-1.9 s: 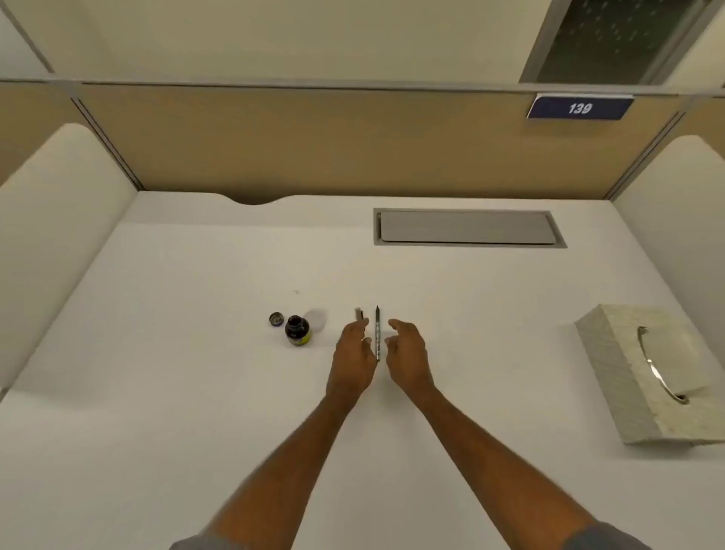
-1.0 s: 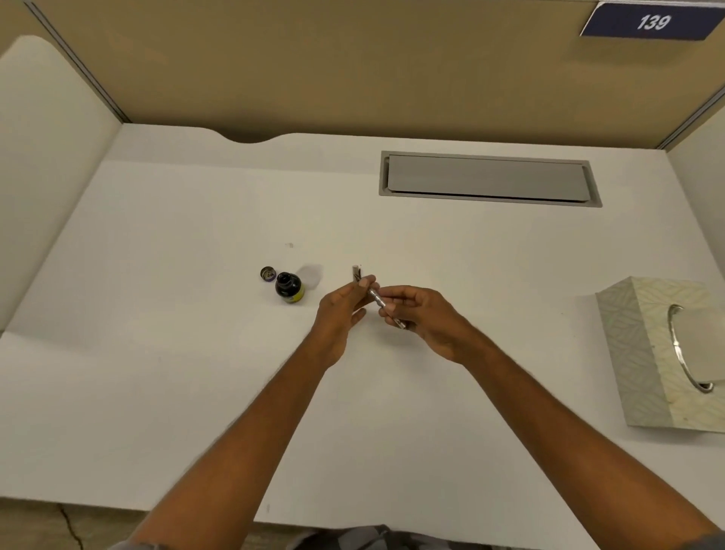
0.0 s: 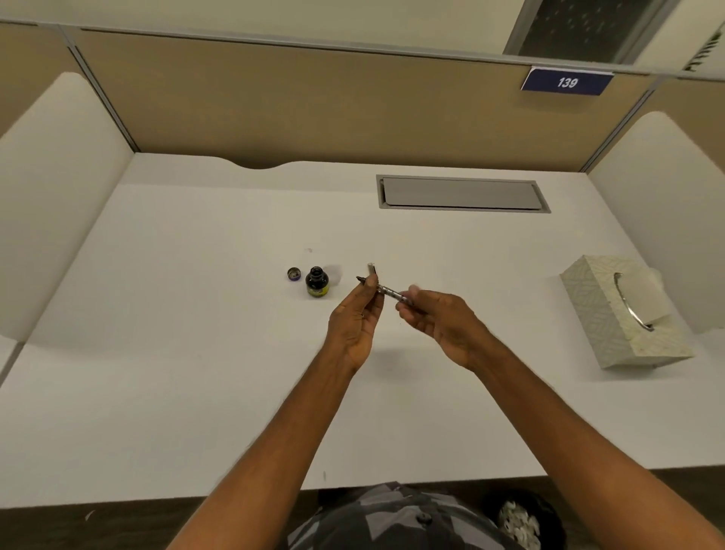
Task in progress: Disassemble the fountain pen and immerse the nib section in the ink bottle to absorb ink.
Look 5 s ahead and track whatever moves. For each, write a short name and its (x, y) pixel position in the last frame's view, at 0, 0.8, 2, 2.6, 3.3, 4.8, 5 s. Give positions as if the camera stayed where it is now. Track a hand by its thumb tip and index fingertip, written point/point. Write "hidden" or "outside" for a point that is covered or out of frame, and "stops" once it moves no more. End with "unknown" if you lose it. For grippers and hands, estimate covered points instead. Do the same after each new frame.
fountain pen nib section with red converter: (375, 286) (366, 298) (357, 308) (351, 300) (367, 297) (307, 262) (307, 263)
silver pen barrel: (398, 296) (389, 306) (408, 289) (394, 268) (397, 280) stops
left hand: (376, 285)/(377, 280) (365, 302)/(363, 295) (340, 304)/(342, 303) (337, 296)/(338, 295) (354, 295)/(354, 295) (316, 271)/(311, 265) (312, 269)/(311, 264)
right hand: (408, 295)/(401, 296) (408, 297)/(402, 298) (409, 287)/(419, 293) (389, 274)/(401, 276) (413, 285)/(417, 272) (311, 251)/(317, 250) (314, 252)/(319, 248)

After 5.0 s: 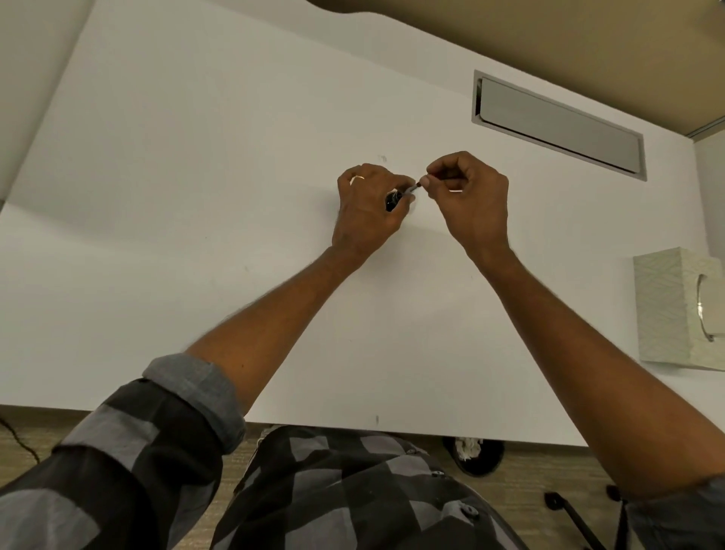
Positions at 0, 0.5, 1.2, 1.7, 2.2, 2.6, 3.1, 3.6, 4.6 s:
left hand: (408, 196)/(405, 187) (408, 196)/(406, 193) (406, 195)/(410, 178) (407, 199)/(411, 161) (406, 197)/(410, 133) (409, 197)/(409, 136) (410, 198)/(407, 135) (408, 196)/(403, 132) (411, 194)/(405, 129)
right hand: (428, 178)/(434, 173) (427, 177)/(433, 174) (427, 172)/(436, 179) (424, 173)/(432, 178) (434, 173)/(430, 177) (430, 174)/(427, 178) (418, 161)/(444, 188) (419, 173)/(431, 176) (420, 177)/(425, 173)

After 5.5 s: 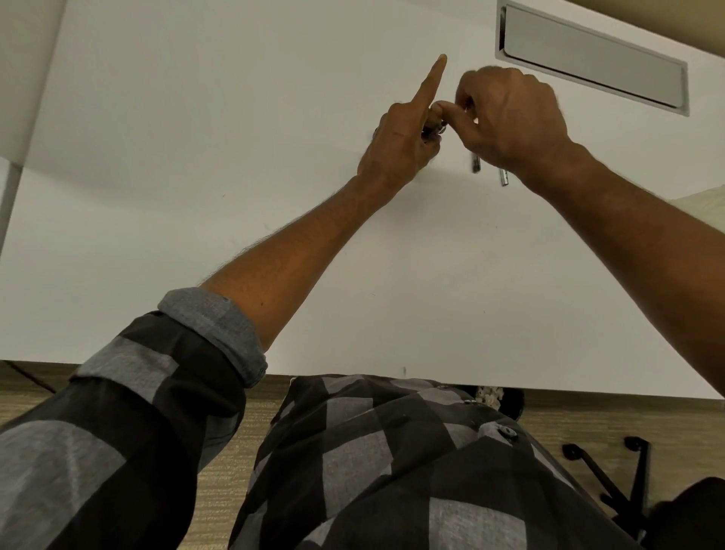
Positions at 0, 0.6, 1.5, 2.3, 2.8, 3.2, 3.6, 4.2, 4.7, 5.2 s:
fountain pen nib section with red converter: (442, 127) (444, 126) (438, 129) (432, 127) stops
left hand: (437, 134)/(431, 61) (439, 134)/(435, 57) (434, 136)/(429, 62) (431, 132)/(422, 58) (422, 142)/(419, 68) (426, 145)/(420, 71) (427, 143)/(422, 72) (425, 141)/(422, 65) stops
right hand: (441, 105)/(469, 108) (447, 95)/(488, 123) (443, 111)/(463, 116) (440, 109)/(439, 106) (442, 119)/(428, 114) (453, 115)/(435, 109) (446, 121)/(436, 114) (446, 114)/(442, 107) (434, 123)/(434, 108) (444, 121)/(434, 116)

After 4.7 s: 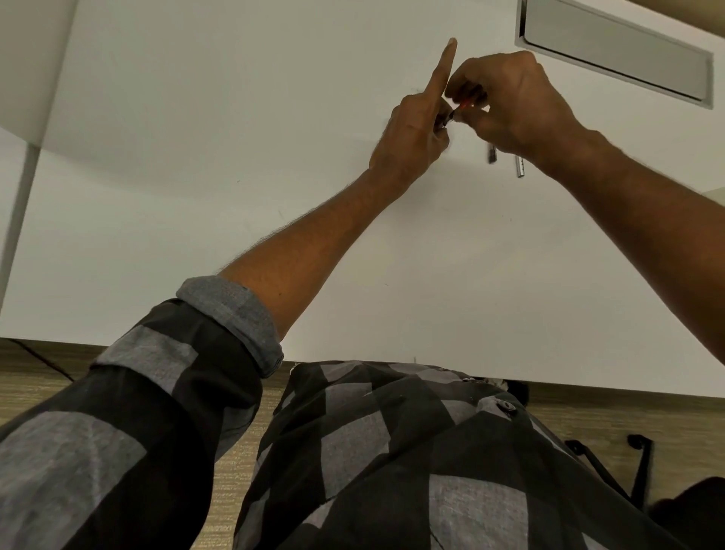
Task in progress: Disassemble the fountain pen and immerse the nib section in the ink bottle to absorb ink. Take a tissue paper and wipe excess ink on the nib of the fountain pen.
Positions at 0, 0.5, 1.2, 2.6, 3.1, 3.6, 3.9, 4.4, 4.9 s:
fountain pen nib section with red converter: (450, 116) (449, 119) (453, 119) (459, 115) (462, 112) (462, 119) (470, 129) (510, 151) (618, 200)
left hand: (443, 127)/(438, 50) (442, 127)/(438, 49) (452, 128)/(443, 49) (457, 123)/(450, 44) (458, 123)/(453, 44) (435, 144)/(423, 93) (462, 185)/(459, 177) (508, 148)/(512, 152) (632, 201)/(616, 191)
right hand: (454, 111)/(454, 95) (464, 108)/(454, 103) (455, 95)/(480, 93) (468, 92)/(486, 93) (469, 87)/(499, 95) (494, 87)/(514, 110) (503, 101)/(517, 130) (546, 164)/(523, 188) (645, 253)/(609, 265)

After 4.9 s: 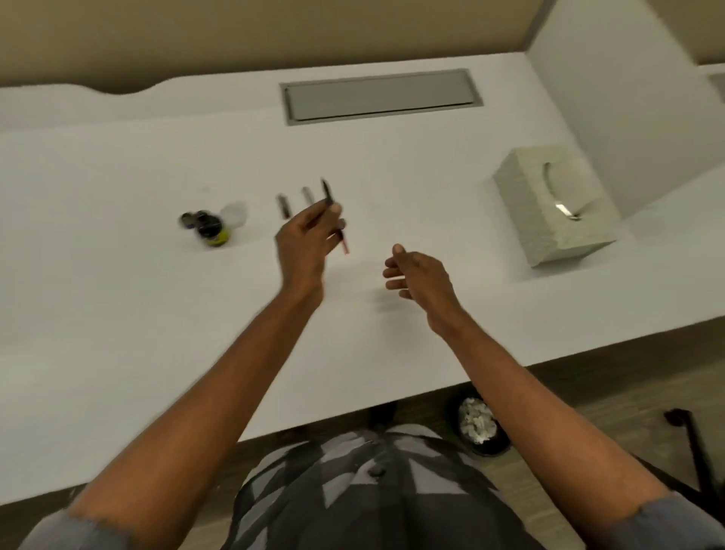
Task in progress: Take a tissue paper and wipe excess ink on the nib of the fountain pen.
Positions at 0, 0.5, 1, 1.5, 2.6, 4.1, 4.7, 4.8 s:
fountain pen nib section with red converter: (335, 215) (429, 229) (447, 227) (469, 225) (455, 244) (464, 223) (449, 212) (450, 211)
white tissue paper: (573, 185) (573, 185) (576, 182) (566, 164) (478, 213) (473, 213) (484, 203) (476, 204)
left hand: (339, 212)/(335, 208) (438, 220)/(430, 214) (453, 218)/(446, 211) (479, 216)/(470, 208) (461, 244)/(462, 243) (460, 219)/(467, 232) (443, 211)/(451, 218) (447, 208)/(452, 219)
right hand: (398, 246)/(387, 267) (576, 196)/(604, 189) (600, 183)/(605, 185) (592, 173)/(592, 186) (482, 230)/(478, 217) (481, 209)/(476, 188) (478, 210)/(481, 193) (477, 212)/(475, 196)

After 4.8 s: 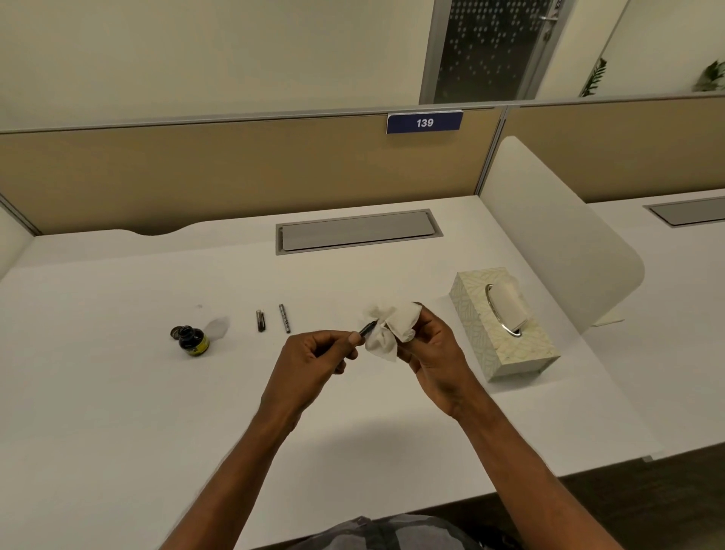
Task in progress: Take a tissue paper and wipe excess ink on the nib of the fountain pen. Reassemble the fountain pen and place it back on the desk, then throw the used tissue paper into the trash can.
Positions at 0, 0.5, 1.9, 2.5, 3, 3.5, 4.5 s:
fountain pen nib section with red converter: (359, 333) (365, 344) (352, 344) (339, 353) (316, 342) (322, 339) (250, 345)
white tissue paper: (390, 327) (398, 327) (371, 334) (377, 339) (357, 352) (321, 370) (233, 377)
left hand: (355, 332)/(362, 340) (370, 344)/(369, 342) (358, 346)/(357, 340) (360, 353)/(359, 343) (318, 324)/(335, 332) (315, 324)/(330, 324) (229, 348)/(232, 341)
right hand: (389, 333)/(386, 321) (389, 330)/(387, 313) (376, 338)/(383, 296) (378, 336)/(386, 319) (357, 354)/(360, 341) (332, 375)/(333, 349) (289, 326)/(293, 320)

